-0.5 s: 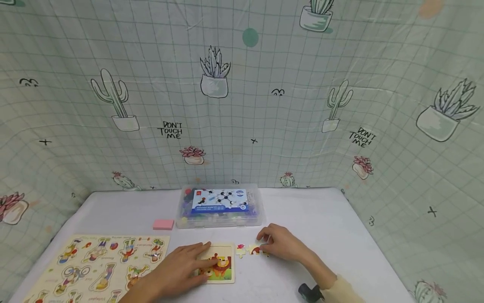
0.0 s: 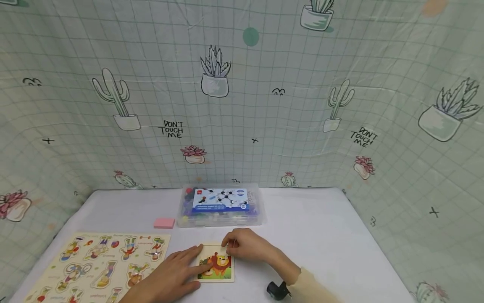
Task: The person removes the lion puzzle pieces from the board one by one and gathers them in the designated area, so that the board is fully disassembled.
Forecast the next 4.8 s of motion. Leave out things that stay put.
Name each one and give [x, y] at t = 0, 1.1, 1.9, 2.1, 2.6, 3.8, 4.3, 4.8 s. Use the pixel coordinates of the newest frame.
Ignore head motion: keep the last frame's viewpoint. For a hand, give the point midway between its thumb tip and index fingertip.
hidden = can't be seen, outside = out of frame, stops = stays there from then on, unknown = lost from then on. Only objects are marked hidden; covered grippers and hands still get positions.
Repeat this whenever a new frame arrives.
right hand: [228, 248] [210, 255] [210, 256] [209, 255] [209, 255] [208, 255] stops

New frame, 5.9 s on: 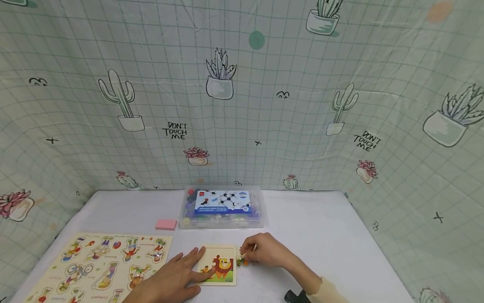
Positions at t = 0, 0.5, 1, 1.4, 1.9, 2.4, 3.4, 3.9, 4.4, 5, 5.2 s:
right hand: [246, 255] [247, 260] [247, 260] [246, 260] [246, 262] [246, 262] [247, 262] [246, 261] [244, 259] [230, 256] [225, 257]

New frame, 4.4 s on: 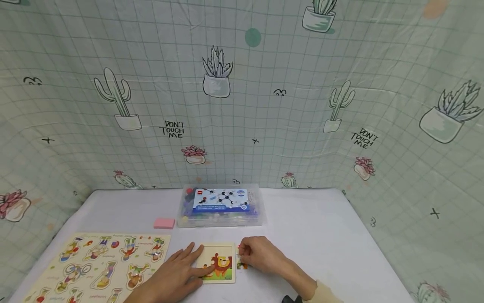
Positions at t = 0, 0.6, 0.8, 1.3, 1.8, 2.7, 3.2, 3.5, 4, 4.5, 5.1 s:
red-brown lion mane puzzle piece: [216, 262] [216, 262] [216, 262] [216, 262] [215, 262] [215, 261] [216, 260] [216, 261] [216, 261] [221, 257] [253, 250]
left hand: [213, 272] [224, 273] stops
right hand: [243, 256] [228, 254] [223, 255] [220, 255] [220, 255] [220, 254] [220, 252] [220, 252] [218, 253] [224, 248] [254, 242]

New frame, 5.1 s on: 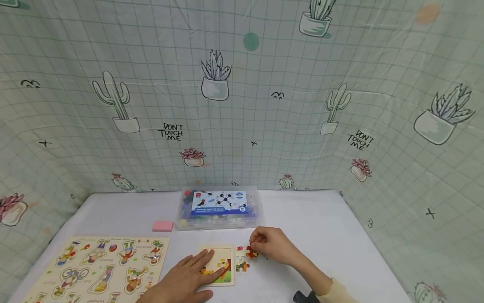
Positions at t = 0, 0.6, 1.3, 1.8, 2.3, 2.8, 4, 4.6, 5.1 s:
red-brown lion mane puzzle piece: [252, 252] [255, 265] stops
right hand: [253, 244] [256, 254] [256, 257] [255, 257] [255, 255] [242, 252] [225, 261] stops

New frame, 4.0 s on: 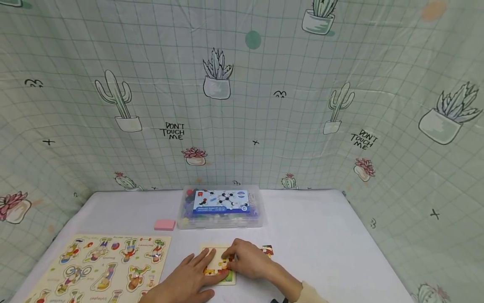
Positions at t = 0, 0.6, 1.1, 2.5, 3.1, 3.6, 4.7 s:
yellow lion face puzzle piece: [225, 264] [224, 264] [224, 264] [235, 256] [269, 262] stops
right hand: [227, 261] [227, 261] [227, 260] [238, 250] [271, 256] stops

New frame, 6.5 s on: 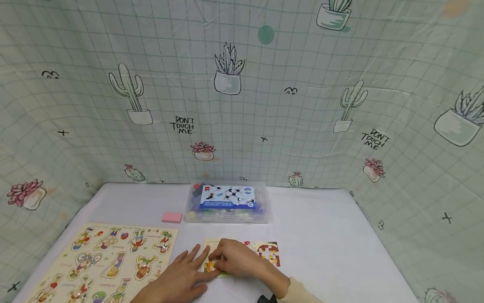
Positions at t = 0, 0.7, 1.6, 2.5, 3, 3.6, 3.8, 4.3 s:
green and orange corner puzzle piece: [210, 267] [211, 267] [210, 266] [239, 252] [249, 270] [248, 274] stops
right hand: [215, 260] [215, 258] [213, 260] [240, 245] [251, 262] [249, 265] stops

